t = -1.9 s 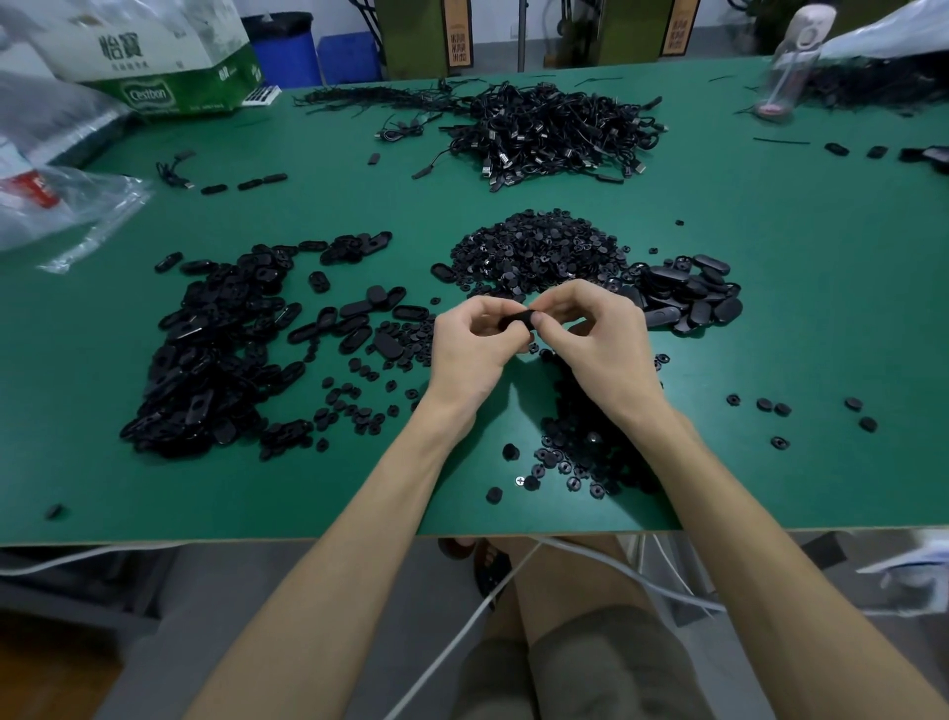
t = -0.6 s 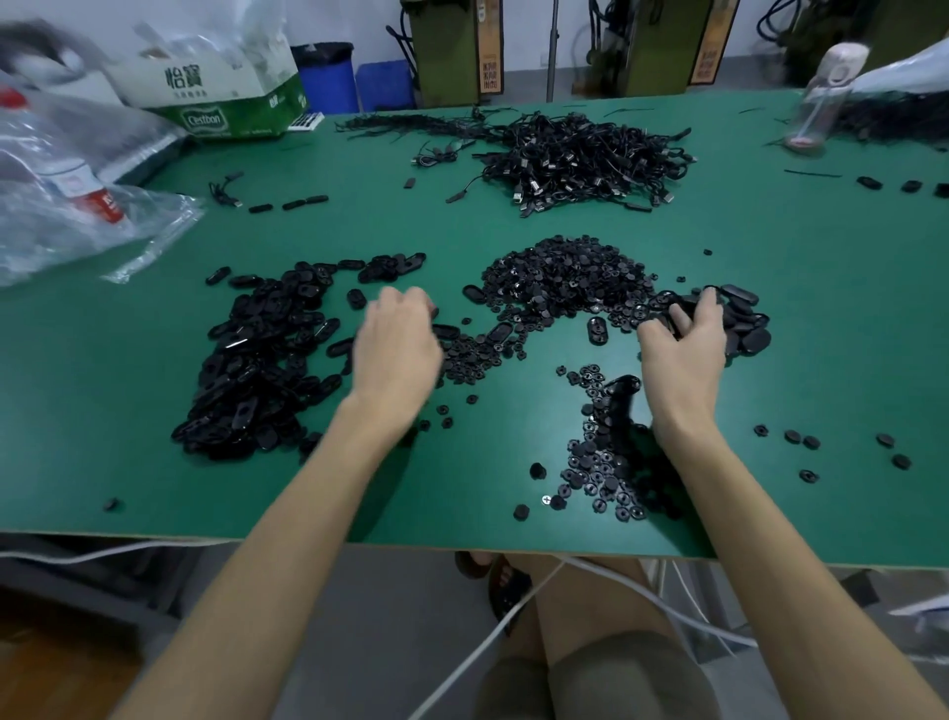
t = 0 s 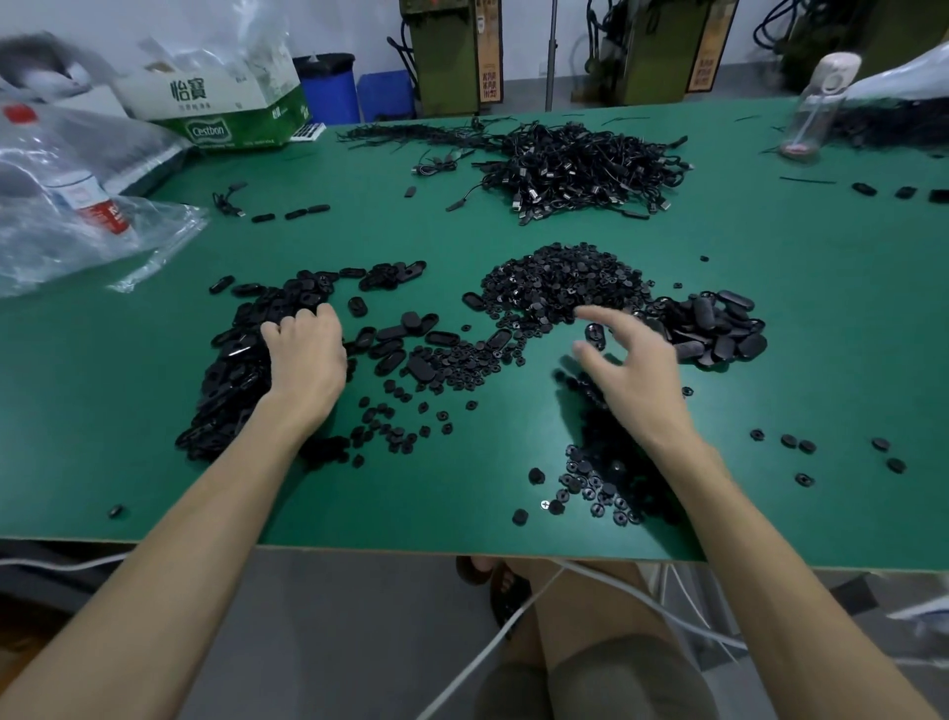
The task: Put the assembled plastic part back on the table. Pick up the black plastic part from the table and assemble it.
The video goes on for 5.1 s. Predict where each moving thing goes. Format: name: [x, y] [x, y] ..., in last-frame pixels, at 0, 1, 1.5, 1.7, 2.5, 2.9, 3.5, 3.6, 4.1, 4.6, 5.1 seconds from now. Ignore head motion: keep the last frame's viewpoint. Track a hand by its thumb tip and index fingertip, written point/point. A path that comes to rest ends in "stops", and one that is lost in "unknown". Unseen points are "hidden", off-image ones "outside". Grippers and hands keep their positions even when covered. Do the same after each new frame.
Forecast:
black oval plastic shell: hidden [520, 344] [538, 336] [542, 341] [543, 341] [546, 342] [550, 341] [549, 342] [544, 337] [537, 336] [531, 331]
left hand: [319, 341]/[322, 331] [517, 342]/[513, 331] [532, 352]/[534, 322] [537, 359]/[541, 328] [539, 357]/[540, 332] [541, 358]/[541, 329] [547, 360]/[548, 334] [547, 361]/[547, 335] [534, 344]/[535, 332] [523, 347]/[525, 334] [512, 344]/[515, 332]
right hand: [577, 340]/[580, 302] [555, 374]/[544, 367] [567, 348]/[566, 335] [568, 343]/[564, 333] [561, 348]/[561, 336] [562, 347]/[563, 340] [561, 350]/[563, 348] [563, 351]/[563, 350] [569, 348]/[555, 337] [563, 350]/[561, 342] [534, 385]/[542, 379]

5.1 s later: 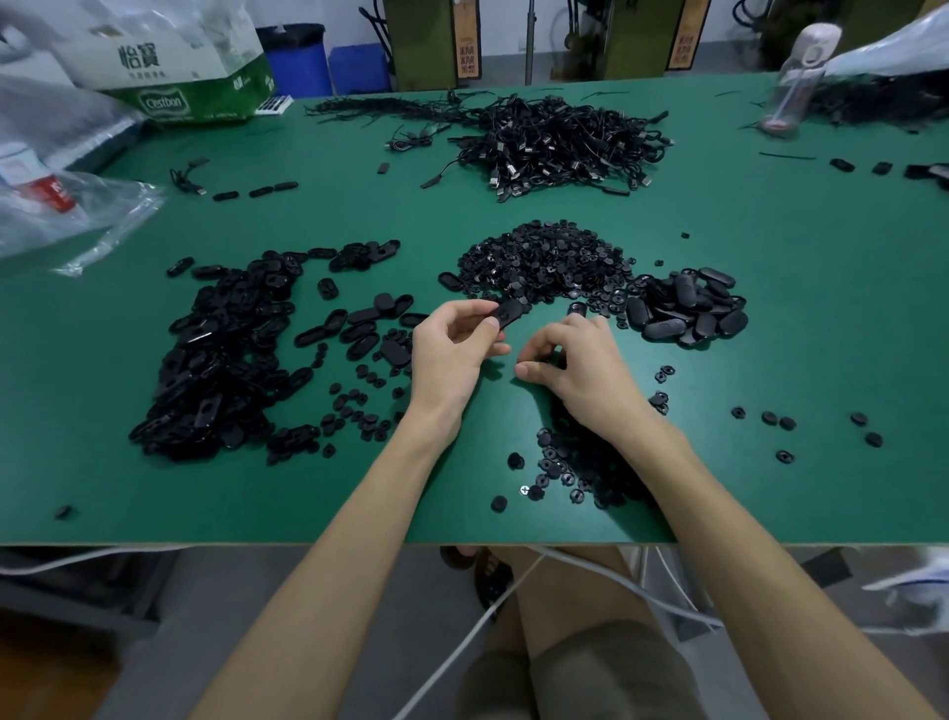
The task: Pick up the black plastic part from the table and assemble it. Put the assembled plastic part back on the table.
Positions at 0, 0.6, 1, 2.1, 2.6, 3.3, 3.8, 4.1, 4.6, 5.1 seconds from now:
black oval plastic shell: [509, 312] [514, 320] [522, 320] [517, 323] [530, 322] [525, 328] [613, 293] [647, 292] hidden hidden
left hand: [489, 325]/[492, 313] [498, 328]/[503, 315] [509, 330]/[514, 316] [514, 332]/[511, 318] [523, 333]/[518, 322] [518, 340]/[519, 326] [517, 317]/[528, 307] [416, 314]/[435, 308] [300, 374]/[290, 362] [383, 318]/[392, 315]
right hand: [513, 368]/[521, 361] [542, 320]/[545, 318] [540, 327]/[543, 309] [536, 332]/[519, 318] [543, 327]/[539, 315] [544, 339]/[528, 329] [619, 307]/[605, 280] [619, 313]/[670, 268] [585, 311]/[589, 286] [521, 349]/[522, 317]

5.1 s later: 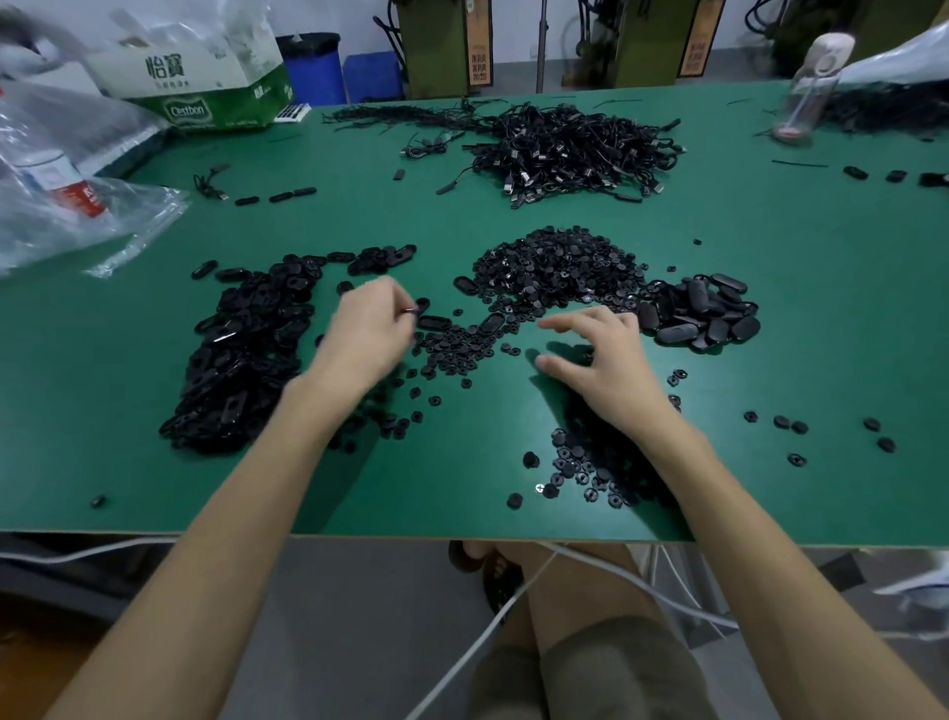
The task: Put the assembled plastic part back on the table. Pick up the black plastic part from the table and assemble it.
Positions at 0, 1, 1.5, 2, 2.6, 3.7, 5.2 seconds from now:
black oval plastic shell: [411, 309] [535, 313] [539, 314] [546, 316] [545, 320] [551, 323] [557, 321]
left hand: [402, 319]/[411, 317] [533, 335]/[536, 303] [537, 334]/[536, 305] [543, 334]/[537, 307] [540, 338]/[537, 309] [552, 338]/[555, 310] [549, 332]/[549, 323]
right hand: [536, 352]/[538, 320] [544, 366]/[543, 357] [559, 330]/[553, 321] [564, 318]/[562, 331] [560, 330]/[550, 322] [569, 326]/[568, 321] [572, 323]/[563, 313]

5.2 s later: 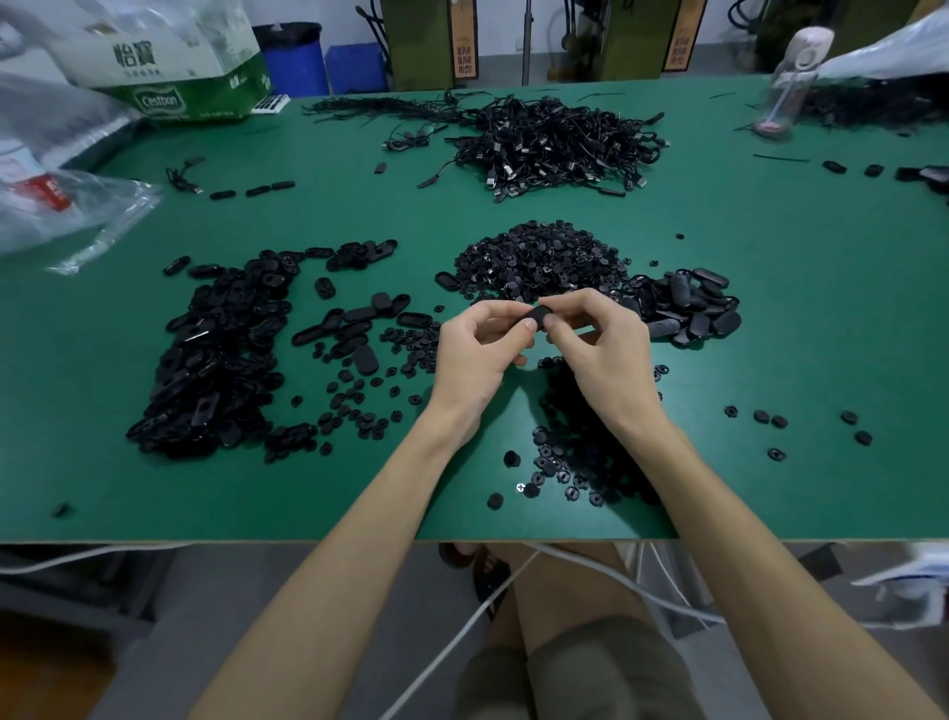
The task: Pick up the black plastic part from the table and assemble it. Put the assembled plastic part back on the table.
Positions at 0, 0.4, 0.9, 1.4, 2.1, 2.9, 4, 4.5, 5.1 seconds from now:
black oval plastic shell: hidden hidden hidden hidden hidden [511, 283] [535, 308] [522, 299] [547, 309]
small black round button insert: hidden hidden hidden hidden hidden hidden [568, 291] [549, 313] hidden
left hand: [530, 328]/[529, 319] [518, 335]/[520, 322] [524, 329]/[524, 320] [512, 316]/[520, 304] [257, 325]/[254, 321] [507, 290]/[508, 287] [525, 321]/[532, 301] [527, 311]/[523, 295] [539, 311]/[539, 311]
right hand: [552, 318]/[543, 308] [545, 326]/[535, 315] [549, 325]/[534, 307] [568, 307]/[549, 292] [609, 312]/[624, 278] [514, 363]/[512, 355] [567, 314]/[574, 295] [554, 317]/[549, 308] [562, 313]/[570, 301]

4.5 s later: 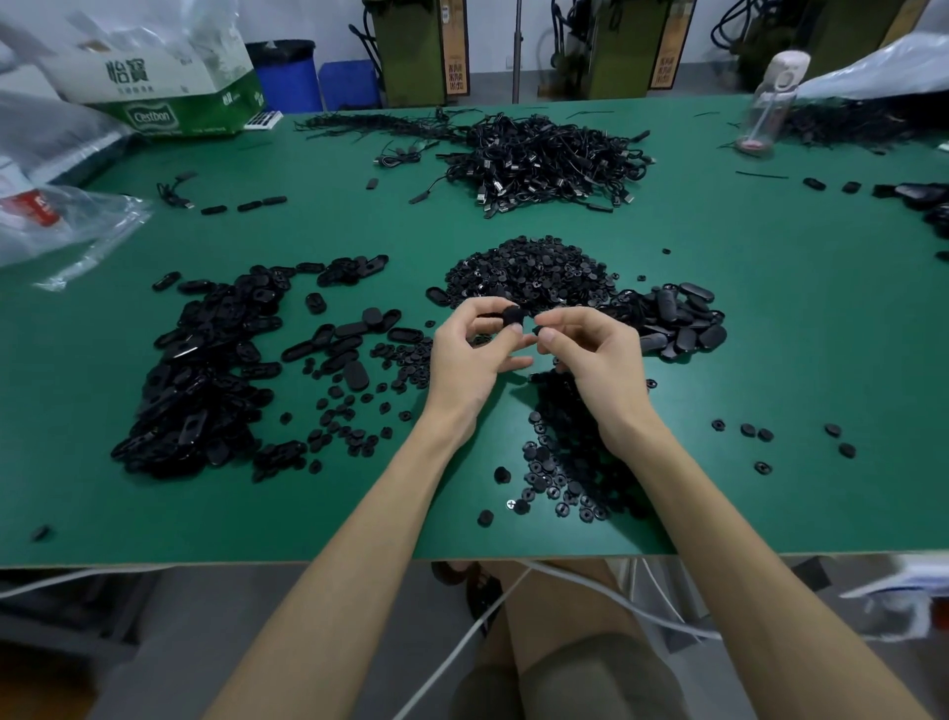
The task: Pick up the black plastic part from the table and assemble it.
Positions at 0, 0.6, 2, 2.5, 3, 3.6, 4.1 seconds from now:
black oval plastic shell: [512, 316] [536, 325] [517, 321] [534, 330] [534, 333] [526, 337] [533, 332]
left hand: [517, 328]/[513, 312] [528, 327]/[529, 327] [514, 331]/[517, 333] [535, 337]/[538, 342] stops
right hand: [544, 334]/[538, 325] [551, 329]/[559, 318] [544, 335]/[531, 313] [557, 326]/[546, 317] stops

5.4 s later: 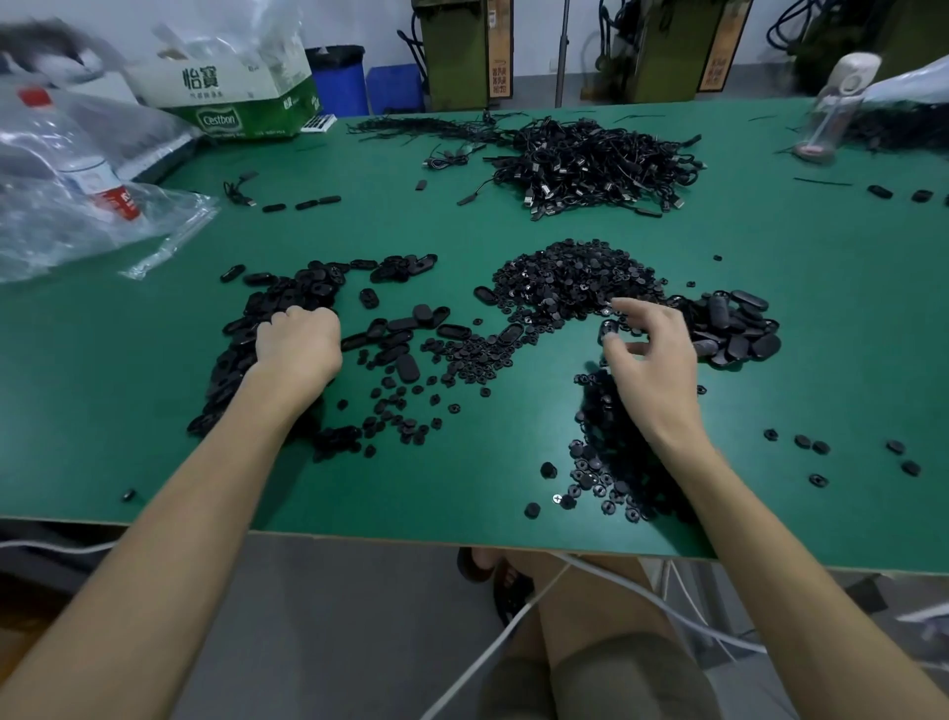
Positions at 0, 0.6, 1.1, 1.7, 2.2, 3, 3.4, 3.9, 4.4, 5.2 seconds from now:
black oval plastic shell: hidden hidden hidden [526, 331] [534, 340] [545, 331] [548, 333] [554, 325] [558, 330] [574, 329]
left hand: [304, 347]/[319, 352] [471, 331]/[481, 333] [488, 340]/[477, 345] [557, 323]/[560, 336] [561, 333]/[563, 338] [543, 346]/[549, 322] [545, 345]/[554, 325] [550, 331]/[557, 319] [552, 334]/[546, 330] [568, 343]/[558, 341]
right hand: [615, 330]/[616, 295] [590, 344]/[579, 327] [589, 346]/[575, 332] [577, 336]/[569, 338] [580, 334]/[576, 339] [574, 349]/[574, 333] [576, 345]/[578, 333] [573, 344]/[575, 339] [576, 344]/[580, 338] [585, 336]/[588, 336]

